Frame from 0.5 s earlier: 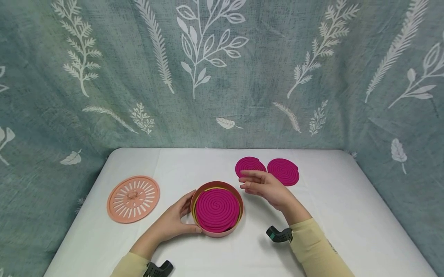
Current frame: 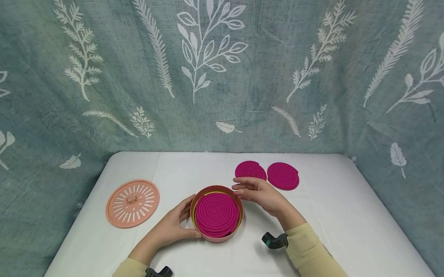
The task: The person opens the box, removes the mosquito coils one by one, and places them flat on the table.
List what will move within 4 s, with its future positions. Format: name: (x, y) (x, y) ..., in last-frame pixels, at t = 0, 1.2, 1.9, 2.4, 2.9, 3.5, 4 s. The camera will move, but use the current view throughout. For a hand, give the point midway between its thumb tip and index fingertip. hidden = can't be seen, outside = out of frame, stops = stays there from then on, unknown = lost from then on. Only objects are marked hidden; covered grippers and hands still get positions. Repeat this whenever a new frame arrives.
right hand: (240, 185) (223, 191) (225, 191) (227, 187) (228, 186) (228, 189) (227, 195)

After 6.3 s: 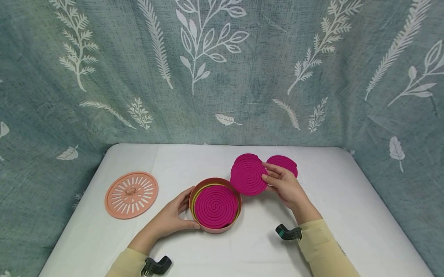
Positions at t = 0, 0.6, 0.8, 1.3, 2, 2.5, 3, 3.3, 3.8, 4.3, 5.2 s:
magenta spiral mosquito coil: (249, 177) (268, 174) (274, 172) (284, 169) (299, 168) (308, 168) (316, 170) (318, 170) (316, 171) stops
right hand: (266, 168) (285, 168) (290, 167) (301, 165) (315, 166) (325, 167) (332, 169) (334, 170) (331, 171) (332, 172) (333, 163)

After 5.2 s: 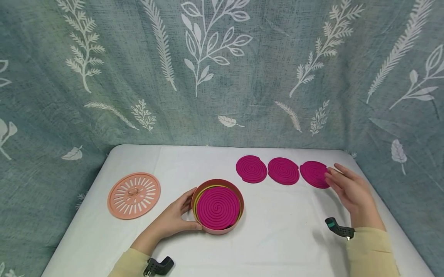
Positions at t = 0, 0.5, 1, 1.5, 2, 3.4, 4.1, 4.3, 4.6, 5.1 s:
right hand: (335, 165) (307, 161) (281, 164) (264, 166) (250, 173) (225, 182) (225, 182) (224, 181) (224, 181) (226, 174)

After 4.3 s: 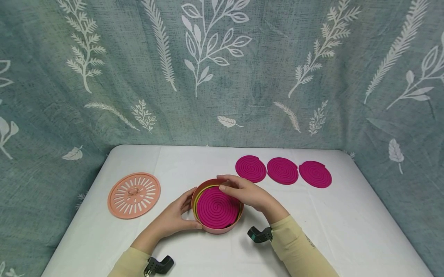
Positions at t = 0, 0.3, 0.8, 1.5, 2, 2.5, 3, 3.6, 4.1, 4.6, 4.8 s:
magenta spiral mosquito coil: (218, 206) (217, 206) (217, 206) (216, 207) (216, 207) (216, 208) (217, 207) (217, 202) (225, 194) (239, 189) (246, 188)
right hand: (224, 181) (224, 180) (226, 174) (226, 182) (225, 187) (225, 189) (226, 189) (229, 185) (240, 179) (256, 177) (264, 176)

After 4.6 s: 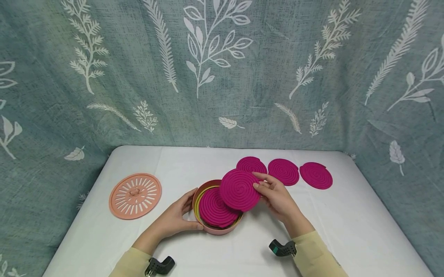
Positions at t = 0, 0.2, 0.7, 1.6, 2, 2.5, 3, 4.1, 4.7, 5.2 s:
magenta spiral mosquito coil: (240, 190) (247, 189) (264, 191) (263, 202) (262, 203) (261, 204) stops
right hand: (257, 177) (265, 177) (281, 181) (279, 190) (278, 192) (280, 194) (283, 195) (287, 195) (287, 193) (258, 180)

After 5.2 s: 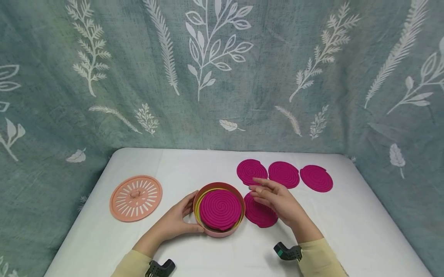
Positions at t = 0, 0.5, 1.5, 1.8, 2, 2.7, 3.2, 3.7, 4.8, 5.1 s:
magenta spiral mosquito coil: (221, 209) (221, 209) (219, 211) (219, 212) (219, 211) (219, 212) (218, 212) (218, 211) (226, 197) (232, 196)
right hand: (258, 183) (226, 180) (219, 179) (221, 178) (224, 176) (224, 185) (226, 191) (227, 196) (240, 183) (245, 182)

